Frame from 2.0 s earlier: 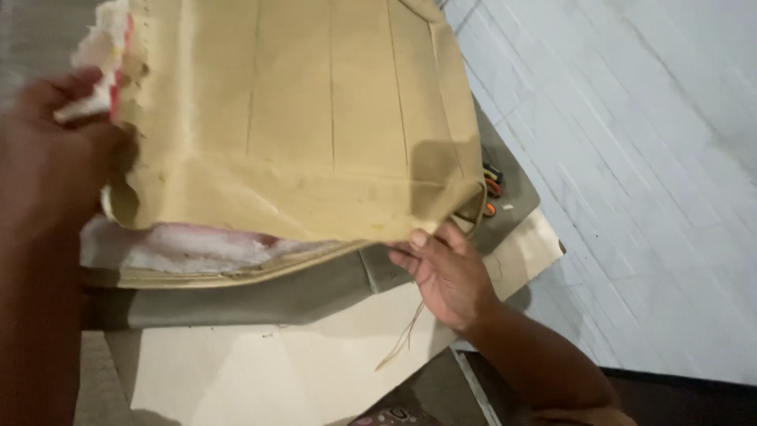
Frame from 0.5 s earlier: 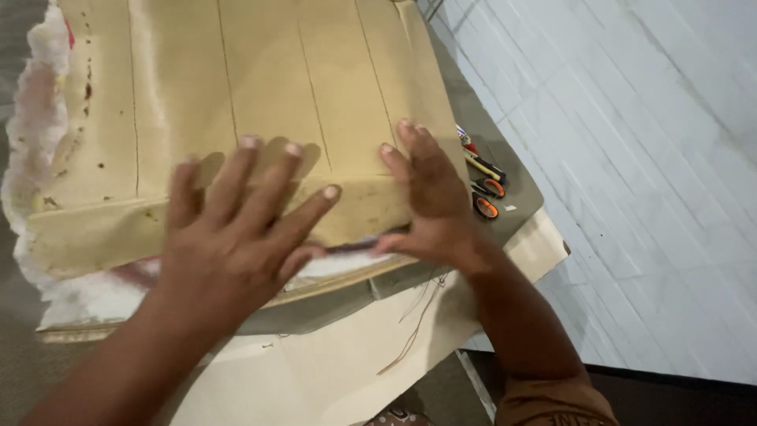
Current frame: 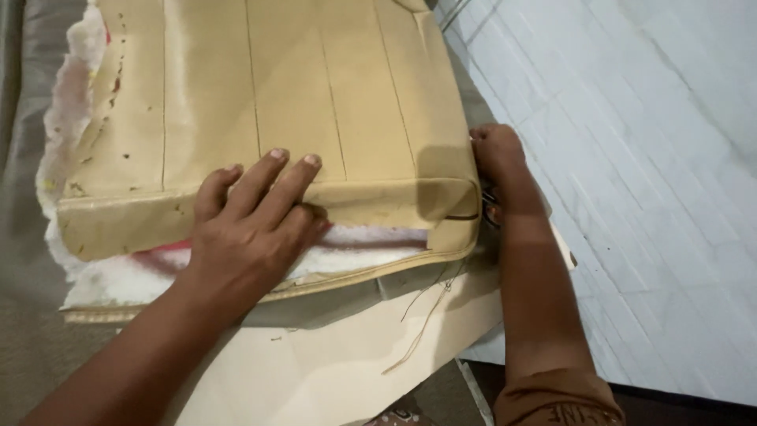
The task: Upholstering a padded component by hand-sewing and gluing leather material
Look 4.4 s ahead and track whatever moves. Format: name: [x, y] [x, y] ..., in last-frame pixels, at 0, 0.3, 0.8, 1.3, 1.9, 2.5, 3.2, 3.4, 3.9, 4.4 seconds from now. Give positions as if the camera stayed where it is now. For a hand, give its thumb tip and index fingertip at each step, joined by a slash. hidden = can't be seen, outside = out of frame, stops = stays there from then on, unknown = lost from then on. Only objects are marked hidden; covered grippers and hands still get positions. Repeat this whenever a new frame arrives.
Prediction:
white glue tube with red nozzle: [473, 138] [491, 124] [433, 175] [420, 182] [436, 178] [483, 165] [244, 193] [226, 189] [275, 190] [449, 176]
left hand: [334, 205]/[302, 219] [327, 204]/[293, 219] [308, 196]/[287, 217] [298, 193]/[285, 217] [298, 198]/[299, 194] [298, 196]/[298, 193] [314, 246]/[318, 240] [312, 244]/[328, 229] [314, 246]/[317, 246] [329, 249]/[333, 228]
right hand: [473, 139]/[471, 149] [496, 138]/[500, 134] [408, 192]/[413, 183] [396, 191]/[424, 167] [420, 179]/[437, 163] [462, 170]/[473, 156] [235, 202]/[245, 169] [210, 201]/[216, 175] [265, 192]/[272, 168] [425, 177]/[444, 162]

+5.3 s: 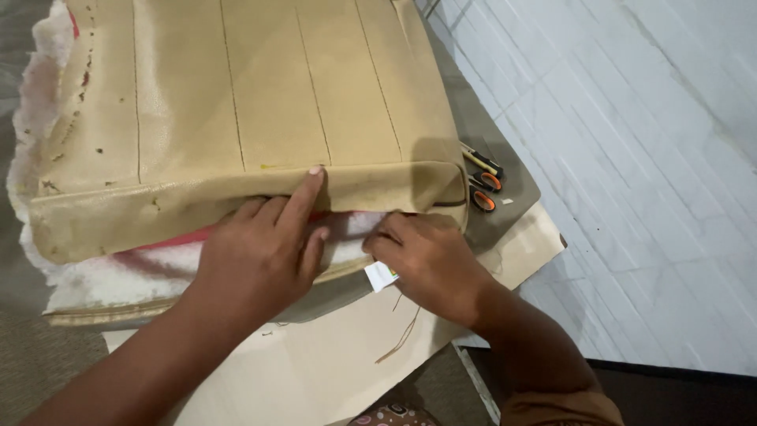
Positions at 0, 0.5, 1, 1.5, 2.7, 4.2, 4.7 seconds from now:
tan leather padded seat cover: [246, 118] [246, 115] [246, 113] [240, 112] [243, 114] [213, 91] [215, 86]
white glue tube with red nozzle: [382, 272] [404, 208] [400, 193] [488, 172] [443, 177] [226, 147] [190, 171]
left hand: [321, 230]/[317, 173] [331, 202]/[310, 211] [355, 185]/[361, 170] [365, 175]/[363, 166] [362, 172]/[363, 165] [219, 225]/[230, 190] [229, 238]/[227, 241]
right hand: [379, 274]/[368, 245] [386, 193]/[386, 191] [378, 182]/[382, 169] [456, 180]/[434, 182] [471, 169]/[446, 169] [217, 140]/[214, 127] [158, 196]/[155, 184]

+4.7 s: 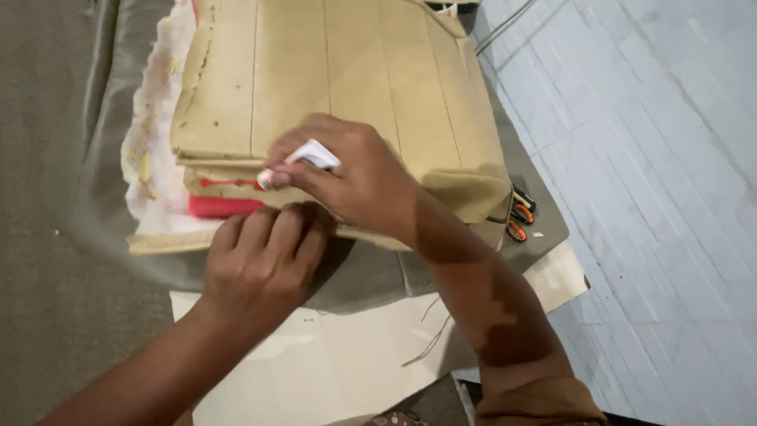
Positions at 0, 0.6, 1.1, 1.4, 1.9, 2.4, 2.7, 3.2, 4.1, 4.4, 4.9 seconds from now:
tan leather padded seat cover: [334, 95] [334, 106] [334, 105] [337, 108] [334, 107] [332, 108] [340, 101] [345, 101] [354, 132] [351, 135] [279, 127]
white glue tube with red nozzle: [302, 161] [515, 169] [410, 214] [422, 218] [435, 203] [440, 197] [443, 190] [455, 177] [449, 197] [453, 195] [479, 101]
left hand: [318, 223]/[312, 226] [342, 211]/[308, 199] [360, 206]/[354, 180] [393, 226]/[399, 182] [403, 192]/[398, 184] [397, 177]/[389, 182] [376, 200]/[374, 166] [379, 192]/[384, 175] [297, 48]/[243, 8] [240, 39]/[197, 24] [260, 272]/[226, 264]
right hand: [275, 177]/[271, 167] [502, 151]/[483, 178] [418, 213]/[407, 192] [424, 210]/[414, 201] [411, 212]/[416, 182] [413, 201]/[421, 185] [420, 190]/[427, 183] [449, 172]/[448, 165] [429, 206]/[441, 179] [431, 207]/[442, 180] [444, 132]/[447, 90]

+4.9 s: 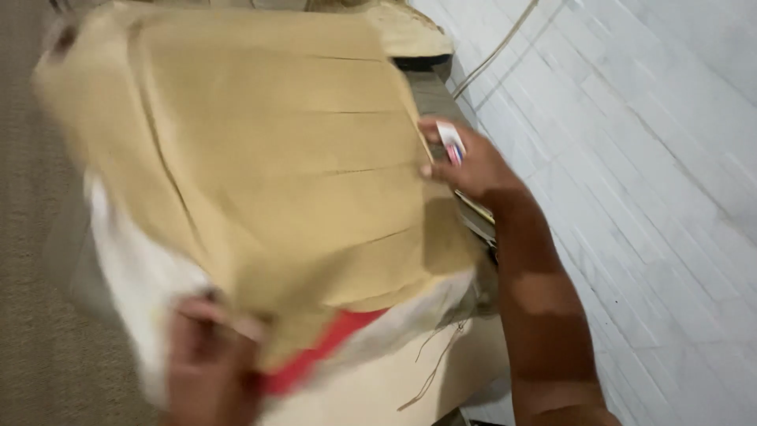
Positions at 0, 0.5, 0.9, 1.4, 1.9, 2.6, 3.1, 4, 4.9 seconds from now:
tan leather padded seat cover: [266, 178] [277, 204] [270, 182] [269, 187] [272, 191] [269, 185] [262, 188] [276, 183] [270, 181]
white glue tube with red nozzle: [452, 143] [471, 219] [467, 167] [458, 219] [344, 341] [362, 302] [405, 308] [470, 270] [355, 298]
left hand: [250, 317]/[217, 311] [252, 303]/[266, 264] [328, 281]/[325, 237] [347, 298]/[350, 230] [279, 278]/[283, 226] [286, 317]/[287, 283] [249, 284]/[239, 234] [257, 272]/[249, 232] [328, 332]/[326, 268]
right hand: [421, 173]/[423, 135] [449, 236]/[460, 197] [446, 182]/[443, 157] [443, 217]/[452, 189] [331, 338]/[329, 304] [354, 276]/[345, 275] [388, 297]/[367, 282] [438, 262]/[435, 261] [350, 280]/[357, 279]

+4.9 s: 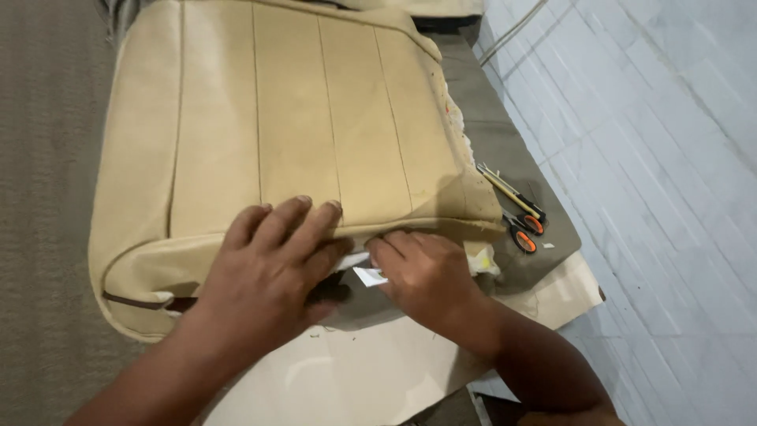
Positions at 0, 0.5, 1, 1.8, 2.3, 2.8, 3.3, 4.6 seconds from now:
white glue tube with red nozzle: [371, 276] [385, 251] [393, 254] [490, 263] [461, 251] [516, 235] [424, 229] [441, 204]
left hand: [343, 309]/[342, 244] [327, 247]/[327, 237] [338, 237]/[340, 237] [379, 217]/[383, 205] [379, 223]/[381, 206] [367, 218]/[380, 206] [369, 218]/[379, 202] [304, 276]/[305, 207]
right hand: [367, 258]/[374, 257] [354, 279]/[375, 216] [396, 224]/[387, 212] [469, 264]/[438, 241] [449, 254]/[441, 238] [487, 235]/[487, 227] [413, 252]/[412, 202] [436, 214]/[430, 184]

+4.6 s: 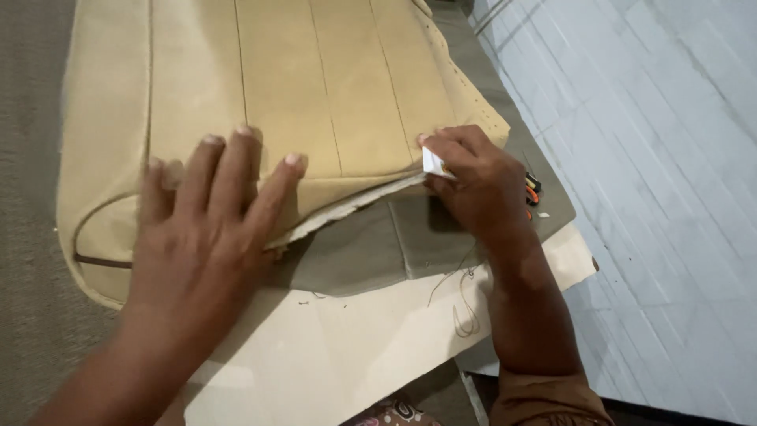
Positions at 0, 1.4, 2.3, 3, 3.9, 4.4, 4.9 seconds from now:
white glue tube with red nozzle: [436, 164] [484, 219] [454, 211] [386, 210] [397, 203] [507, 176] [460, 193]
left hand: [291, 234]/[291, 156] [272, 224]/[248, 224] [271, 222]/[247, 230] [294, 234]/[256, 221] [356, 161]/[353, 178] [368, 156]/[376, 144] [370, 156]/[375, 145]
right hand: [432, 177]/[425, 141] [469, 204]/[443, 187] [427, 203]/[419, 202] [390, 178]/[368, 164] [401, 166]/[385, 158] [515, 180]/[489, 172] [434, 198]/[437, 189]

